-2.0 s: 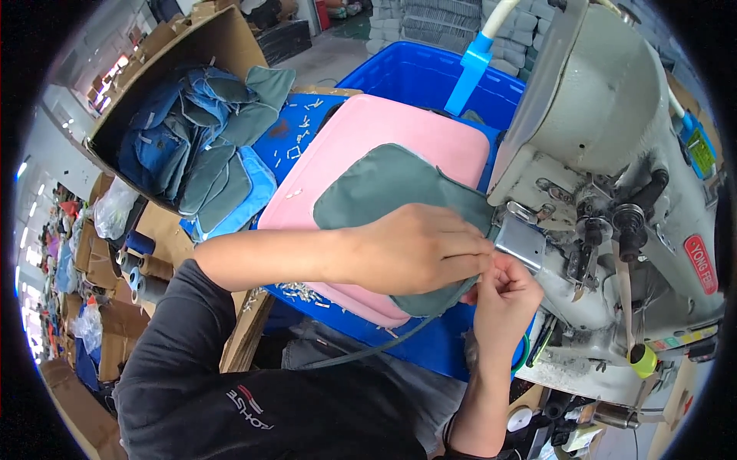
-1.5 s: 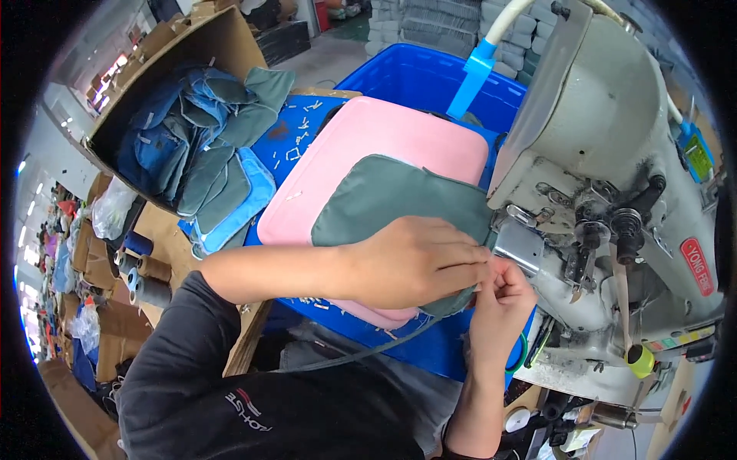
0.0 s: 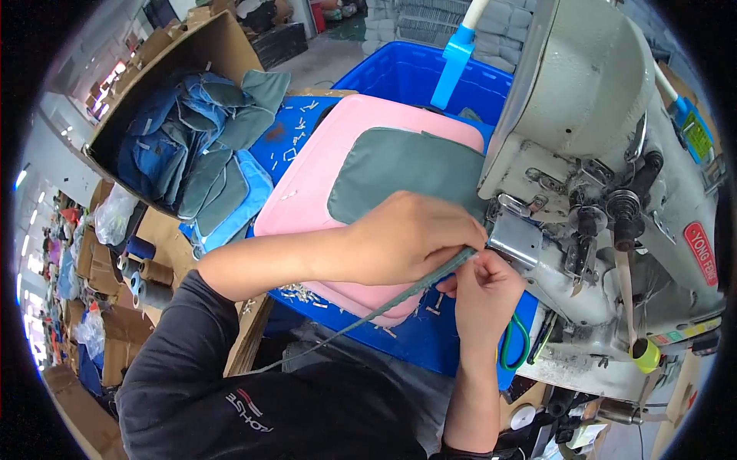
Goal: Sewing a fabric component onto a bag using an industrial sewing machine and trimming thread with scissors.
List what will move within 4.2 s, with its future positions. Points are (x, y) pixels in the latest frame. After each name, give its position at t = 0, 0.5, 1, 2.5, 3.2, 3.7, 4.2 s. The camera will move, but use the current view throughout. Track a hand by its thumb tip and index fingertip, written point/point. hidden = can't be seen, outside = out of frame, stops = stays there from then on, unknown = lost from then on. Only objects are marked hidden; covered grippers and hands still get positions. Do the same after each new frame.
grey-green fabric panel: (410, 191) (404, 202) (395, 236) (415, 251) (422, 217) (441, 204) (422, 219)
grey-green piping strip: (386, 308) (388, 307) (382, 324) (392, 363) (386, 313) (340, 256) (397, 345)
left hand: (445, 256)/(473, 246) (442, 249)/(470, 245) (442, 257)/(472, 251) (440, 315)/(466, 295) (443, 276)/(468, 256) (426, 203)/(444, 207) (439, 306)/(463, 285)
right hand: (464, 254)/(453, 256) (458, 252)/(452, 256) (466, 254)/(459, 258) (468, 291)/(471, 276) (455, 293)/(474, 264) (381, 281)/(433, 241) (465, 286)/(461, 292)

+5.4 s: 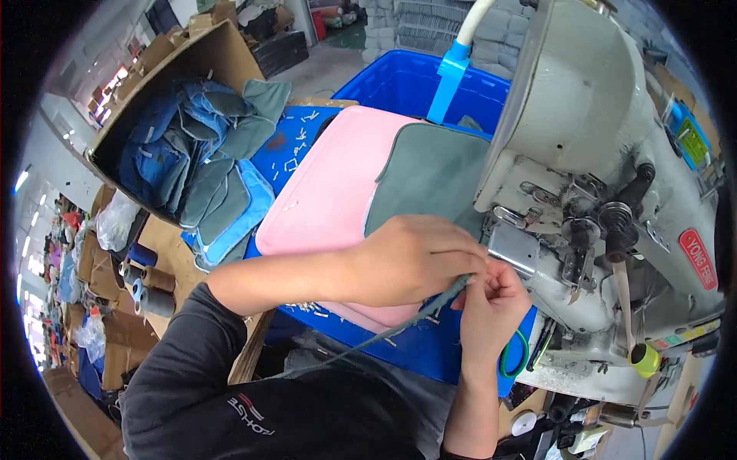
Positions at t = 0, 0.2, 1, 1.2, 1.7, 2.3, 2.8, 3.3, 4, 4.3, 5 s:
grey-green fabric panel: (428, 205) (427, 193) (422, 192) (411, 201) (399, 223) (398, 232) (398, 232) (399, 219) (404, 218) stops
grey-green piping strip: (397, 330) (379, 309) (376, 314) (386, 326) (389, 323) (398, 334) (402, 349) (403, 336) (406, 323) (416, 301) (407, 297)
left hand: (451, 276)/(479, 267) (449, 255)/(470, 247) (441, 258)/(469, 246) (442, 266)/(472, 259) (442, 272)/(474, 259) (444, 282)/(477, 271) (447, 304)/(471, 285) (455, 289)/(483, 270) (451, 281)/(473, 260) (434, 279)/(456, 256) (435, 269)/(460, 252)
right hand: (473, 262)/(468, 262) (451, 260)/(447, 268) (456, 260)/(452, 270) (458, 265)/(454, 269) (469, 267)/(462, 271) (472, 278)/(475, 267) (471, 280)/(475, 261) (484, 267)/(483, 252) (463, 292)/(505, 261) (481, 260)/(471, 258) (460, 267)/(471, 245)

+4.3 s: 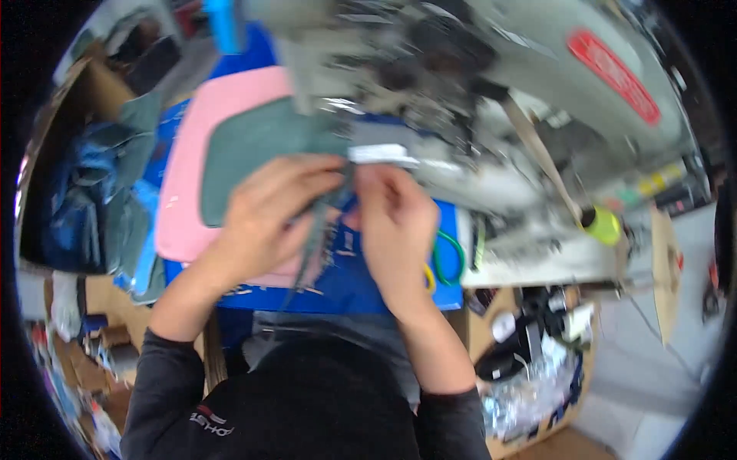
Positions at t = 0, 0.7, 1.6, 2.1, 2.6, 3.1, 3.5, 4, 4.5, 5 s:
grey-green fabric panel: (276, 161) (277, 159) (275, 157) (276, 150) (276, 153) (277, 156) (276, 191) (285, 202) (294, 206) (297, 205)
grey-green piping strip: (313, 239) (303, 239) (323, 292) (310, 273) (300, 276) (288, 272) (303, 284) (298, 286) (306, 291) (311, 293)
left hand: (322, 210)/(333, 178) (319, 199)/(336, 172) (346, 222)/(365, 191) (338, 197)/(354, 176) (336, 195)/(354, 176) (325, 192)/(345, 174) (337, 209)/(355, 183) (338, 206)/(359, 180) (341, 212)/(367, 182) (348, 220)/(364, 188)
right hand: (366, 174)/(357, 176) (347, 189)/(354, 164) (362, 197)/(367, 170) (359, 186)/(357, 182) (353, 185)/(349, 183) (345, 192)/(344, 200) (361, 180)/(356, 190) (362, 182)/(357, 194) (369, 198)/(364, 185) (370, 200)/(370, 173)

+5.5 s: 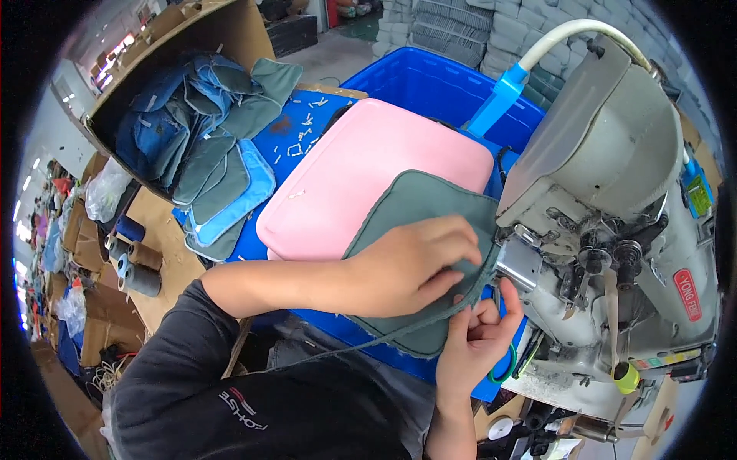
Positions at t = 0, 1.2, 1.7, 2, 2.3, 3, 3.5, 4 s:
grey-green piping strip: (391, 336) (392, 343) (379, 340) (343, 330) (351, 332) (332, 329) (360, 333) (355, 338)
scissors with green and yellow handles: (502, 351) (502, 351) (493, 341) (512, 363) (500, 347) (501, 354) (466, 363) (467, 357)
left hand: (461, 283)/(475, 255) (477, 286)/(466, 299) (473, 285)/(465, 297) (473, 290)/(465, 302) (469, 288)/(466, 298) (462, 283)/(445, 294) (490, 268)/(475, 286) (489, 270)/(476, 288)
right hand: (462, 304)/(495, 281) (457, 332)/(483, 306) (491, 377)/(506, 350) (510, 392)/(511, 374) (497, 377)/(505, 358) (463, 384)/(484, 365) (473, 389)/(442, 364) (477, 385)/(447, 363)

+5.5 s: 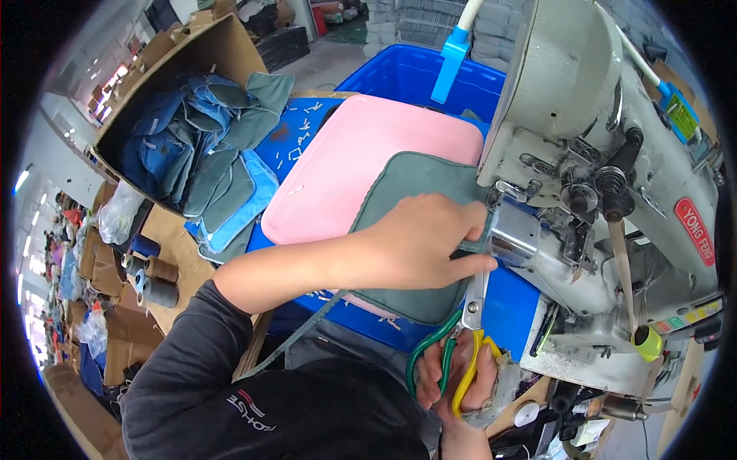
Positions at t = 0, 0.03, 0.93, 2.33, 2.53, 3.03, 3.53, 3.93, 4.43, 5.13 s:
grey-green fabric panel: (417, 230) (417, 230) (414, 231) (414, 224) (416, 226) (407, 228) (412, 228) (411, 229) (412, 228) (426, 243)
grey-green piping strip: (327, 307) (328, 307) (330, 299) (262, 345) stops
scissors with green and yellow handles: (470, 320) (470, 319) (464, 319) (522, 306) (529, 295) (524, 285) (522, 282) (527, 286) (524, 319) (473, 317)
left hand: (481, 263)/(464, 239) (479, 263)/(464, 239) (464, 256)/(465, 245) (460, 316)/(470, 288) (438, 314)/(468, 283) (441, 321)/(460, 290) (447, 329)/(457, 302) (443, 328)/(456, 299) (436, 326)/(452, 303) (463, 241)/(468, 215)
right hand: (498, 336)/(446, 339) (496, 337)/(446, 339) (464, 328)/(438, 349) (524, 342)/(538, 324) (531, 330)/(549, 310) (535, 325)/(553, 303) (531, 323)/(550, 302) (528, 325)/(552, 304) (513, 355)/(541, 338) (485, 250)/(500, 231)

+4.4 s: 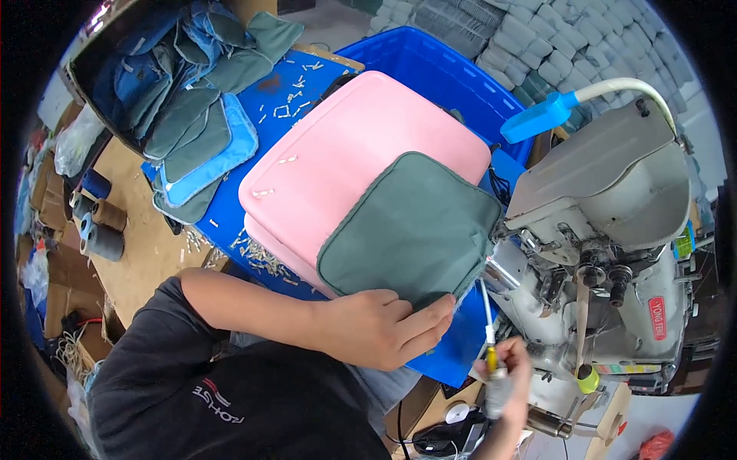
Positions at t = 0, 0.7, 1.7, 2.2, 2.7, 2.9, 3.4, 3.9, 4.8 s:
grey-green fabric panel: (410, 233) (416, 248) (410, 251) (411, 250) (411, 247) (410, 246) (409, 249) stops
grey-green piping strip: (227, 333) (227, 333) (299, 282) (290, 294) (292, 319) (298, 318) (312, 304) (320, 300) (309, 295)
scissors with green and yellow handles: (491, 338) (462, 336) stops
left hand: (413, 333)/(434, 315) (458, 258)/(468, 235) (458, 261)/(491, 264) (472, 264)/(475, 251) (475, 253)/(477, 232) (475, 253)/(474, 238) (471, 252)/(466, 239) (473, 254)/(450, 265) (469, 258)/(454, 251)
right hand: (469, 365)/(495, 353) (471, 269)/(489, 255) (462, 289)/(470, 280) (472, 282)/(473, 274) (479, 267)/(471, 273) (479, 266)/(471, 272) (469, 268)/(465, 270) stops

